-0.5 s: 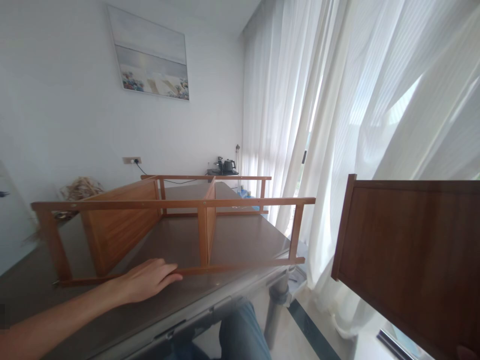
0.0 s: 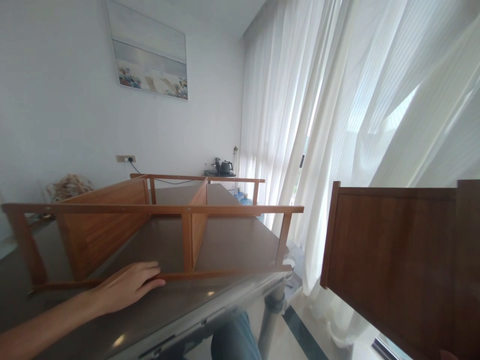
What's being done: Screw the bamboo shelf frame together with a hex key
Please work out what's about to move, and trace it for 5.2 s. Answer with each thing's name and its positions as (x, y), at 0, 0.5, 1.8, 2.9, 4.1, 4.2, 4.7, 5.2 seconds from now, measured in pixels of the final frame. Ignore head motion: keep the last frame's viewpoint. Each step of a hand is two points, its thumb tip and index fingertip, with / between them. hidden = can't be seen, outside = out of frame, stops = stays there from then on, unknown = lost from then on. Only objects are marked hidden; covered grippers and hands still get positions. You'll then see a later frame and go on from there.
bamboo shelf frame: (191, 226) (194, 230) (192, 231) (191, 216) (189, 223) stops
bamboo shelf panel: hidden (344, 161) (292, 181) (261, 211) (261, 214) stops
left hand: (165, 279)/(152, 290) (162, 283)/(153, 290) (246, 222)/(234, 225) (236, 217)/(220, 220) (267, 249)/(264, 233) (267, 249)/(264, 235) (267, 251)/(268, 246) (269, 252)/(264, 231)

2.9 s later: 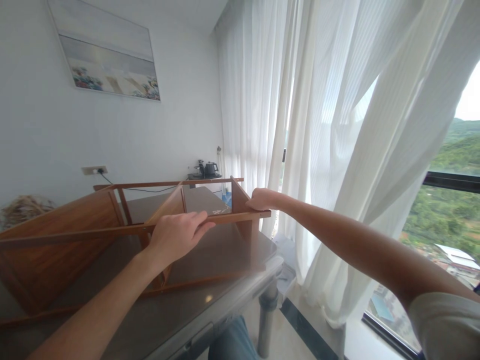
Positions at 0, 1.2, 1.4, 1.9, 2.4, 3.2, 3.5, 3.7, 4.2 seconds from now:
bamboo shelf frame: (161, 230) (165, 236) (165, 238) (166, 234) (166, 239) (167, 241) (164, 239) (163, 232) (163, 237)
left hand: (213, 224)/(198, 229) (253, 250)/(250, 233) (253, 250)/(250, 236) (254, 252)/(255, 246) (255, 253)/(249, 232) (258, 255)/(257, 240) (258, 256)/(258, 242) (259, 257)/(255, 236) (256, 265)/(252, 246)
right hand: (246, 206)/(252, 205) (249, 205)/(244, 202) (250, 207)/(248, 213) (253, 205)/(251, 212) (244, 202)/(250, 201) (242, 199)/(249, 201) (241, 198)/(248, 199) (244, 198)/(249, 201) (248, 198)/(250, 199)

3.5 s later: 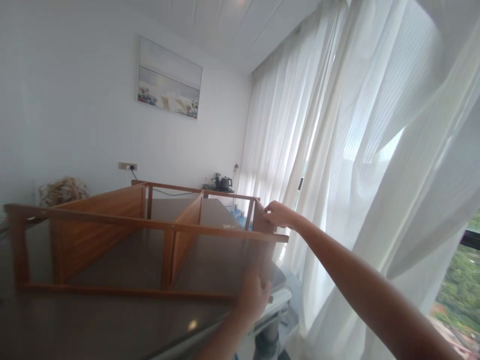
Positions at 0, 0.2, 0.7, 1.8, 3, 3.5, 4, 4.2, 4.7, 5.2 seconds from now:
bamboo shelf panel: (261, 238) (261, 230) (263, 235) (261, 233) (262, 235) (255, 233) stops
left hand: (267, 281)/(269, 267) (268, 284)/(266, 259) (264, 292)/(261, 269) (265, 286)/(260, 277) (267, 291)/(257, 272) (256, 280)/(254, 269) (256, 289)/(252, 279) (258, 288)/(251, 273) (257, 283)/(252, 270) (259, 283)/(253, 270)
right hand: (259, 216)/(265, 219) (261, 217)/(265, 221) (266, 218)/(267, 219) (259, 218)/(267, 223) (260, 217)/(266, 221) (255, 212)/(261, 217) (252, 218)/(260, 221) (251, 217)/(258, 221) (250, 220)/(255, 221) (251, 218)/(256, 218)

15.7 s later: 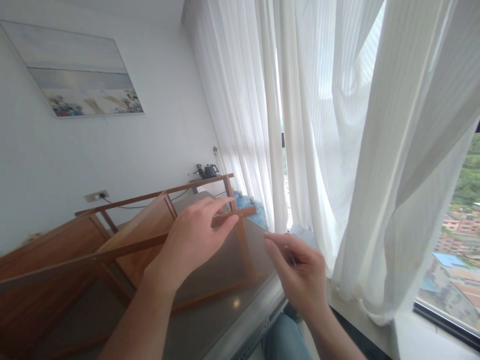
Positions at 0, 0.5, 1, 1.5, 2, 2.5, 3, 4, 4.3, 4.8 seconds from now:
small metal screw: (263, 233) (248, 223) (257, 223) (254, 220) (251, 220) (252, 217) (247, 217) (242, 218) hidden hidden
metal hex key: (293, 260) (275, 246) (283, 244) (281, 242) (278, 241) (276, 239) (274, 239) hidden hidden (265, 234)
left hand: (232, 214)/(232, 201) (234, 216)/(240, 209) (235, 217)/(242, 207) (238, 217)/(245, 207) (238, 218)/(244, 210) (238, 214)/(246, 209) stops
right hand: (269, 244)/(264, 241) (253, 230)/(249, 228) (265, 225)/(263, 229) (260, 225)/(254, 230) (257, 227)/(253, 229) (257, 223)/(255, 221) (252, 225)/(249, 222) (246, 221)/(243, 227) (246, 218)/(246, 223) (249, 221)/(245, 219)

